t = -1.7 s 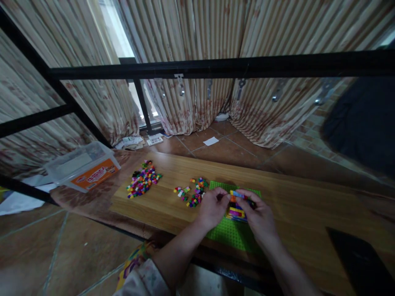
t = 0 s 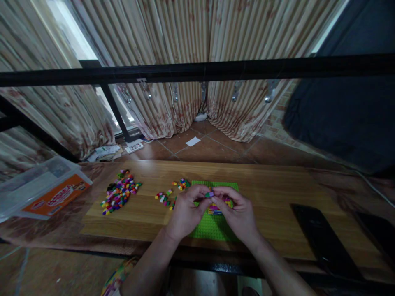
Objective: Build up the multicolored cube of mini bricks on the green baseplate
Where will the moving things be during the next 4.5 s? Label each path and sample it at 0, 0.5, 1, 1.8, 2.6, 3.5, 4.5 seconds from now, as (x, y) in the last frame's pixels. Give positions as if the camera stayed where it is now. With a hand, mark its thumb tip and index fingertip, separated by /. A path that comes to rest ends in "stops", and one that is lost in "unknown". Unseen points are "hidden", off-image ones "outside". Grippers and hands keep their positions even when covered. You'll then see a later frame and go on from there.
purple mini brick: (211, 194) (217, 202) (242, 188) (235, 189) hidden hidden hidden
left hand: (213, 200)/(212, 197) (226, 210)/(215, 208) (172, 194)/(173, 195) (171, 194)/(176, 190) (206, 194)/(214, 188) (186, 185)/(191, 177) (174, 199)/(180, 196)
right hand: (214, 199)/(212, 193) (217, 203)/(216, 206) (245, 183)/(245, 184) (234, 191)/(232, 187) (223, 194)/(217, 194) (221, 189)/(221, 184) (229, 185)/(224, 187)

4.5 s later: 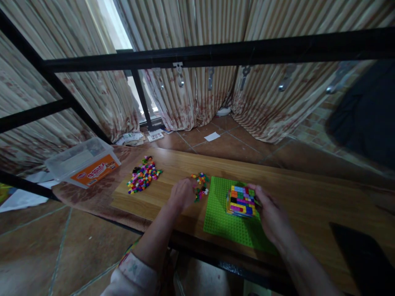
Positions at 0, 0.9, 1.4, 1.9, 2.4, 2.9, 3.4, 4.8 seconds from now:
lime green mini brick: hidden hidden hidden (213, 184) (235, 203) (177, 175) (159, 174) (167, 174)
left hand: (192, 190)/(198, 188) (179, 180)/(184, 177) (182, 184)/(186, 182) (215, 188)/(214, 186) (238, 205)/(236, 205) (179, 176)/(177, 176) (160, 173)/(161, 170) (170, 175)/(169, 173)
right hand: (256, 186)/(248, 187) (261, 185)/(252, 188) (260, 186)/(251, 189) (251, 191)/(248, 186) (238, 205)/(237, 201) (210, 207)/(213, 204) (207, 193)/(205, 192) (200, 187)/(198, 184)

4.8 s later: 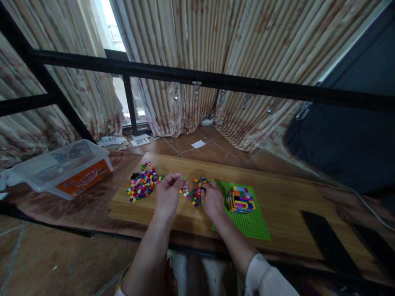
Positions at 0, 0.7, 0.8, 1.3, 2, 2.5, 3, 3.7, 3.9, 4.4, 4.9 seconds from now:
lime green mini brick: (183, 177) (210, 188) (214, 189) (231, 196) (232, 196) (233, 194) (252, 208) (252, 197) (250, 195) (253, 194) (251, 192)
left hand: (187, 177)/(183, 176) (219, 188)/(219, 186) (224, 191)/(224, 189) (232, 196)/(232, 195) (233, 199)/(236, 194) (235, 196)/(234, 189) (258, 207)/(251, 190) (230, 192)/(227, 188) (230, 192)/(228, 188) (232, 194)/(230, 190) (235, 191)/(232, 190)
right hand: (203, 190)/(200, 188) (256, 196)/(256, 193) (262, 192)/(260, 190) (254, 195)/(249, 194) (247, 195)/(243, 195) (257, 192)/(253, 191) (253, 210)/(244, 206) (254, 196)/(251, 194) (250, 196)/(247, 194) (254, 194)/(251, 190) (251, 191)/(249, 189)

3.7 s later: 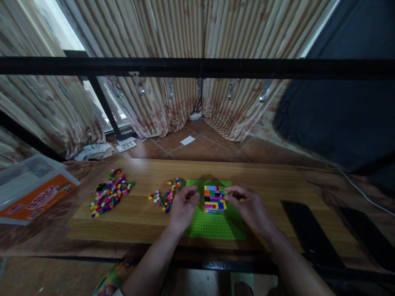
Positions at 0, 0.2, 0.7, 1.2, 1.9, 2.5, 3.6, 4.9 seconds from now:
left hand: (200, 194)/(199, 190) (201, 194)/(201, 190) (202, 196)/(202, 191) (205, 193)/(205, 191) (206, 193)/(207, 191) (165, 187)/(170, 184) (196, 191)/(199, 186) (197, 193)/(195, 191)
right hand: (225, 196)/(223, 194) (222, 197)/(219, 193) (225, 194)/(224, 190) (221, 191)/(223, 188) (222, 192)/(222, 191) (229, 189)/(228, 189) (222, 186)/(220, 183) (234, 188)/(235, 185)

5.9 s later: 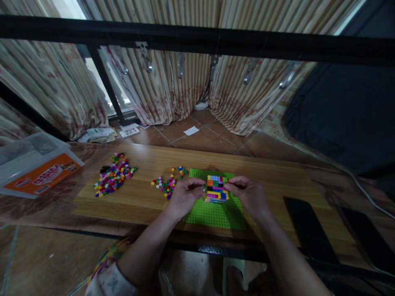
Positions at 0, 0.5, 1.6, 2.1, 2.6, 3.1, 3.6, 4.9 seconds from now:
left hand: (205, 189)/(207, 185) (207, 189)/(209, 186) (217, 191)/(214, 189) (211, 193)/(209, 192) (158, 186)/(163, 187) (160, 190)/(164, 189) (157, 190)/(162, 191) (155, 194)/(161, 189)
right hand: (223, 184)/(228, 184) (224, 185)/(227, 184) (214, 194)/(213, 193) (209, 197)/(208, 195) (187, 214)/(179, 213) (188, 187)/(184, 183) (188, 176)/(185, 176) (181, 190)/(176, 188)

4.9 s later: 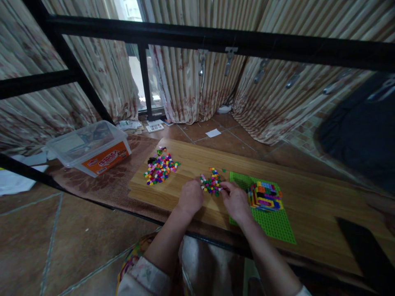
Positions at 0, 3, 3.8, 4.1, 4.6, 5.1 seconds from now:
yellow mini brick: hidden hidden hidden (246, 200) (294, 200) hidden
left hand: (198, 189)/(202, 185) (205, 190)/(207, 186) (233, 191)/(233, 191) (254, 196)/(244, 196) (271, 201)/(264, 200) (263, 192)/(258, 192)

